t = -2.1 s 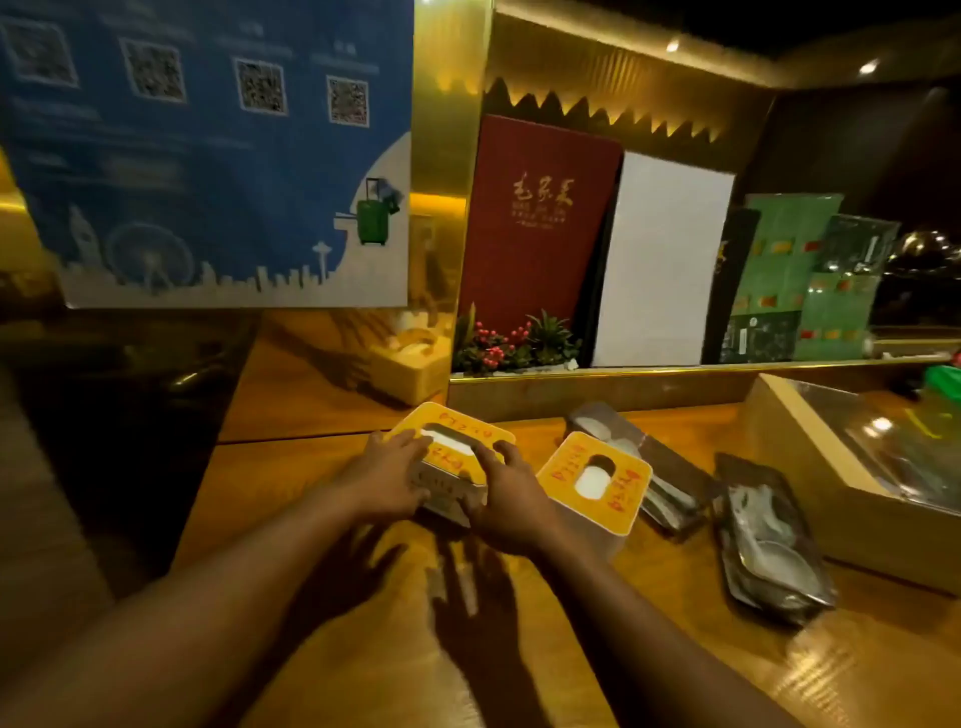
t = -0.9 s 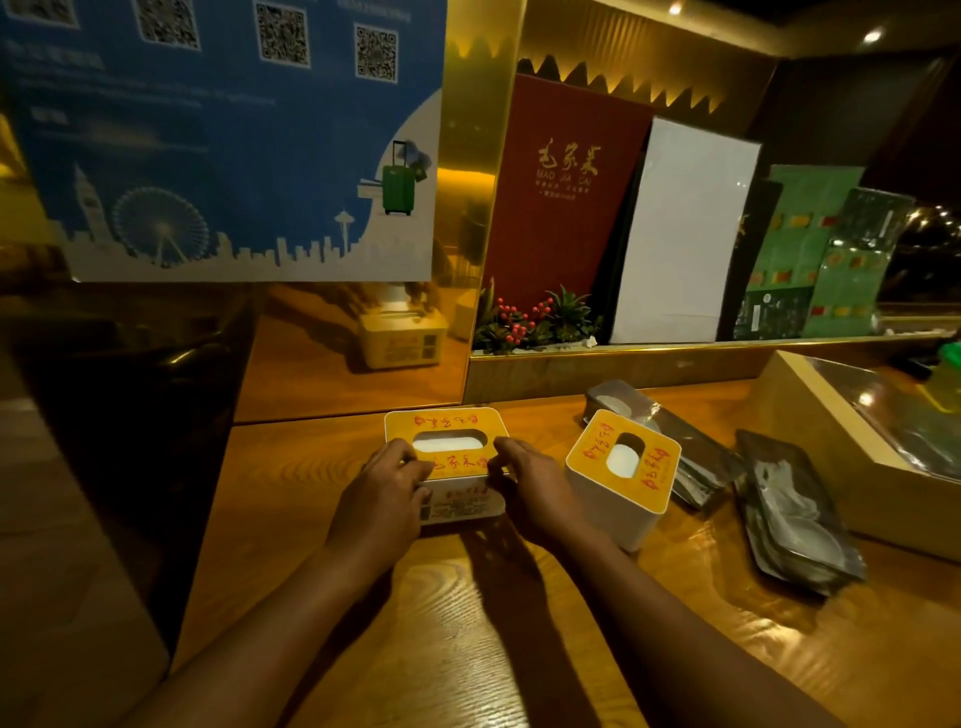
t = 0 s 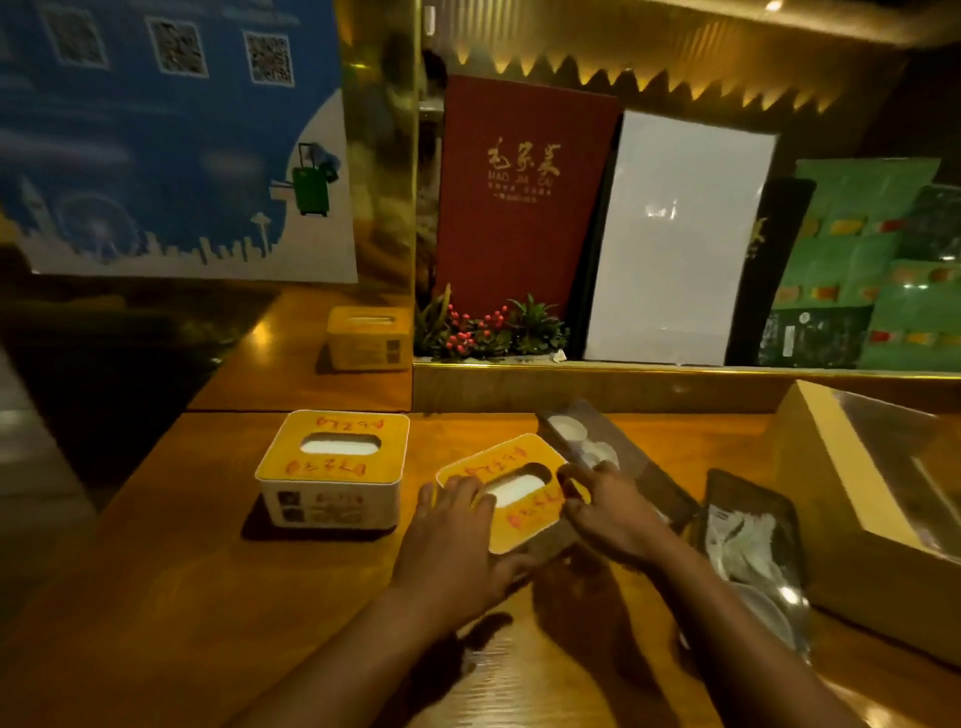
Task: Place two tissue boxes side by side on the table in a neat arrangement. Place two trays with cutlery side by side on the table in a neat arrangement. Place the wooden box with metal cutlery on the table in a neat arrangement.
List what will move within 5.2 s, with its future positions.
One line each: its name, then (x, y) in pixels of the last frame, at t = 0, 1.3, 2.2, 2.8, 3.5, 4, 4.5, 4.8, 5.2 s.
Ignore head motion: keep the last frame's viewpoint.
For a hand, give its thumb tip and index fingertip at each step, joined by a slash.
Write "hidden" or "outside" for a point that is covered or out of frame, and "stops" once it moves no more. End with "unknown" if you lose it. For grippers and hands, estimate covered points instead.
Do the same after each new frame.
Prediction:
white tissue box with yellow lid: (510, 498) (471, 492) stops
gray cutlery tray with spoons and small cup: (616, 458) (602, 491) (607, 507) stops
gray cutlery tray with spoons and saucer: (751, 567) (751, 567) (734, 548) (715, 514) (712, 505) stops
wooden cutlery box with clear lid: (878, 503) (878, 503) (878, 503) (878, 503) (887, 519) (857, 511) (818, 462) (813, 471) (824, 469)
left hand: (531, 547)/(497, 483) (633, 596)/(626, 531) (782, 687)/(753, 604) (809, 653)/(779, 559) outside outside/(893, 483) (931, 513)/(799, 420) (891, 507)/(783, 418) (905, 498)/(792, 410)
right hand: (564, 498)/(559, 477) (609, 563)/(629, 498) (767, 647)/(744, 560) (761, 593)/(736, 526) outside outside (957, 473)/(931, 425) (956, 482)/(941, 432) (960, 485)/(948, 440)

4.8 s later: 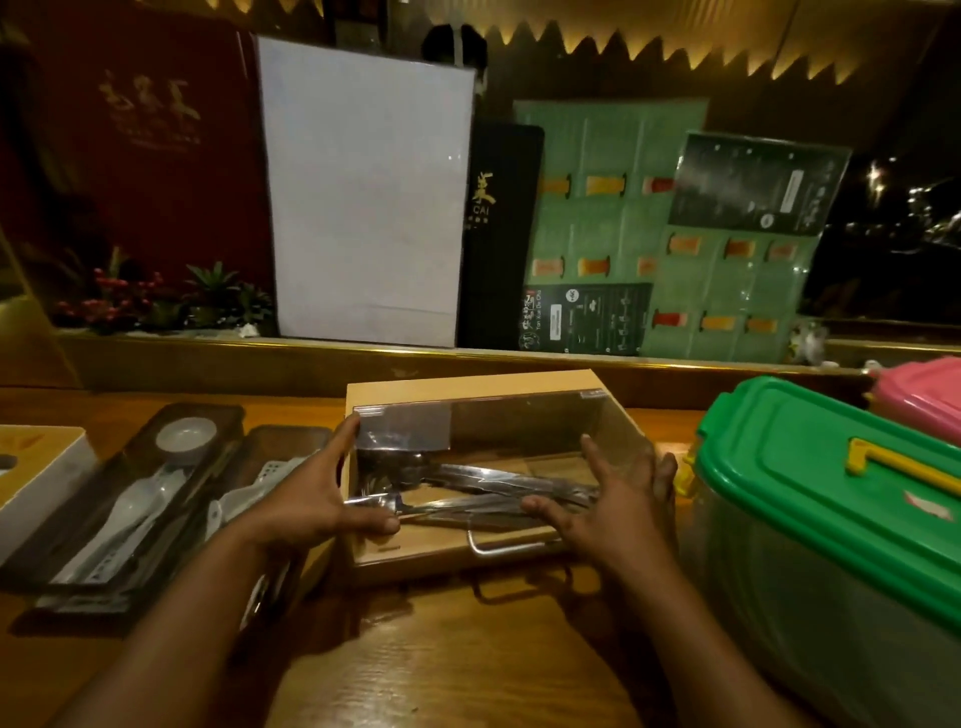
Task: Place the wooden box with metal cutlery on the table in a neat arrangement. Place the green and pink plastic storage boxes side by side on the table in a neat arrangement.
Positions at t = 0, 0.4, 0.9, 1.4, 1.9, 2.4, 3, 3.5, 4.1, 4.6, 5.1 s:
plastic storage box with green lid: (841, 525) (841, 525) (841, 525) (841, 525) outside outside (880, 503) (885, 510) (887, 522) stops
plastic storage box with pink lid: (920, 396) (920, 396) (920, 396) (920, 396) (920, 396) (920, 396) (920, 396) (920, 396) outside outside outside
left hand: (399, 522)/(364, 408) (389, 512)/(369, 398) (363, 522)/(355, 403) (462, 490)/(423, 388) outside/(903, 527) outside/(811, 456) (790, 462)/(770, 415) (790, 475)/(726, 426) outside outside outside
right hand: (531, 495)/(591, 433) (524, 500)/(588, 443) (522, 522)/(578, 459) (665, 560)/(666, 488) outside outside outside outside outside outside outside

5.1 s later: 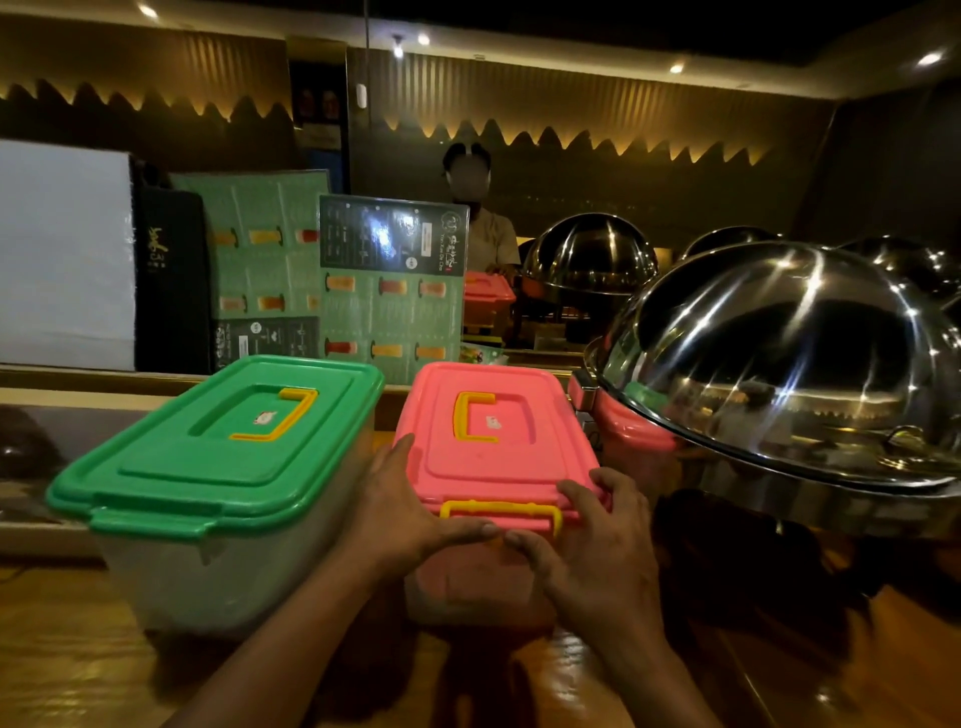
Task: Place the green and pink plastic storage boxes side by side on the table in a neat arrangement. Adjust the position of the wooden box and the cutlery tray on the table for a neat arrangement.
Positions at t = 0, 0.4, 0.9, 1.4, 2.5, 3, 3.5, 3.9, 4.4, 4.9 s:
wooden cutlery box with clear lid: (53, 458) (53, 458) (53, 458) (53, 458) (53, 458) (53, 458) (53, 458) (53, 458) (42, 473) (76, 489)
plastic storage box with green lid: (233, 480) (233, 480) (233, 480) (236, 473) (319, 456) (320, 456) (321, 454) (341, 454) stops
plastic storage box with pink lid: (490, 473) (503, 458) (507, 458) (517, 456) stops
left hand: (496, 533)/(436, 436) (514, 507)/(455, 423) (456, 517)/(418, 410) (116, 542)/(143, 445) (228, 507)/(229, 423) (221, 510)/(227, 427) (200, 516)/(209, 418) outside outside outside
right hand: (514, 532)/(561, 486) (533, 509)/(580, 467) (495, 500)/(522, 456) (172, 541)/(263, 485) (299, 496)/(369, 457) (291, 497)/(360, 466) (273, 492)/(341, 461) (24, 488)/(59, 456) (47, 494)/(103, 454) (101, 515)/(154, 479)

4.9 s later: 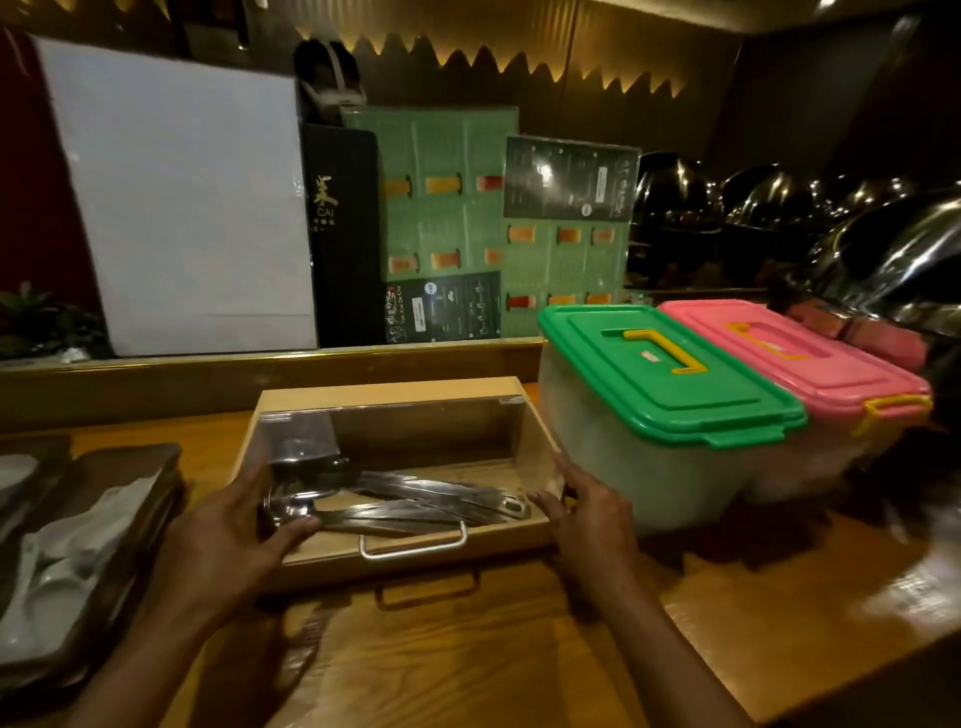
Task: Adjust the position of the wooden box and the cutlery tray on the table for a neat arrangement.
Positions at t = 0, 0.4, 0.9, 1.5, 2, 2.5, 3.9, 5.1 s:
gray cutlery tray with spoons and small cup: (22, 483) (22, 483) (22, 483) (22, 483) (22, 483) (22, 483) (22, 483) (75, 569)
gray cutlery tray with spoons and saucer: (78, 558) (78, 558) (78, 558) (78, 558) (78, 558) (98, 546) (249, 539) (246, 535)
wooden cutlery box with clear lid: (402, 477) (441, 479) (451, 477) (460, 472) (478, 472) stops
left hand: (323, 522)/(277, 452) (369, 530)/(317, 459) (382, 530)/(330, 457) (368, 527)/(330, 455) (108, 543)/(112, 481) (93, 558)/(101, 534) (233, 532)/(238, 475) outside/(1, 501)
right hand: (533, 489)/(555, 449) (579, 492)/(597, 456) (591, 490)/(606, 457) (592, 491)/(609, 457) (107, 598)/(138, 555) (64, 666)/(104, 566) (236, 626)/(272, 539) (11, 686)/(44, 592)

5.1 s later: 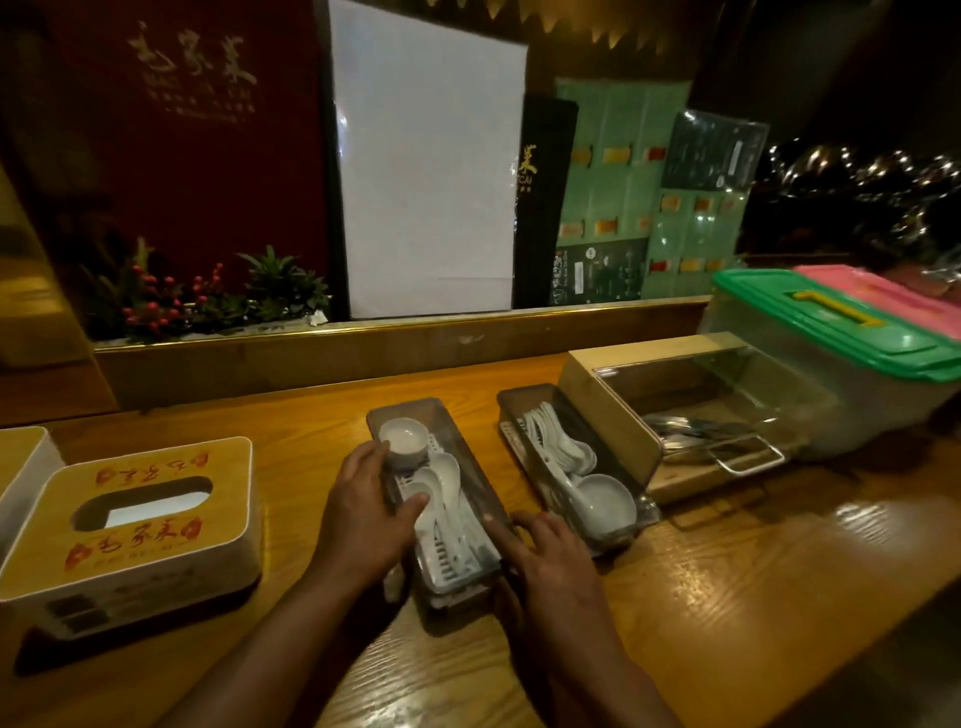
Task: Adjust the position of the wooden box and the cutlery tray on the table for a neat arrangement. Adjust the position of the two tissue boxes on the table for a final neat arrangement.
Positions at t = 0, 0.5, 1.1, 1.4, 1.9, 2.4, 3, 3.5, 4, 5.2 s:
white tissue box with yellow lid: (21, 468) (21, 468) (21, 468) (21, 468) (21, 468) (21, 468) (21, 468) (21, 468) outside (252, 485)
white tissue box with yellow lid: (143, 530) (143, 530) (143, 530) (143, 530) (176, 520) (350, 464) (376, 453) stops
gray cutlery tray with spoons and small cup: (437, 500) (493, 487) (499, 487) (492, 482) stops
left hand: (425, 498)/(390, 444) (481, 481)/(463, 439) (481, 471)/(448, 428) (404, 487)/(390, 443) (137, 556)/(111, 490) (309, 504)/(274, 434) (343, 493)/(304, 424) (224, 497)/(202, 434) outside (163, 555)/(120, 444)
right hand: (491, 581)/(486, 510) (546, 568)/(546, 501) (531, 574)/(546, 488) (422, 569)/(431, 510) (197, 564)/(227, 503) (380, 485)/(400, 441) (421, 471)/(439, 421) (280, 489)/(302, 445) outside (270, 532)/(283, 484)

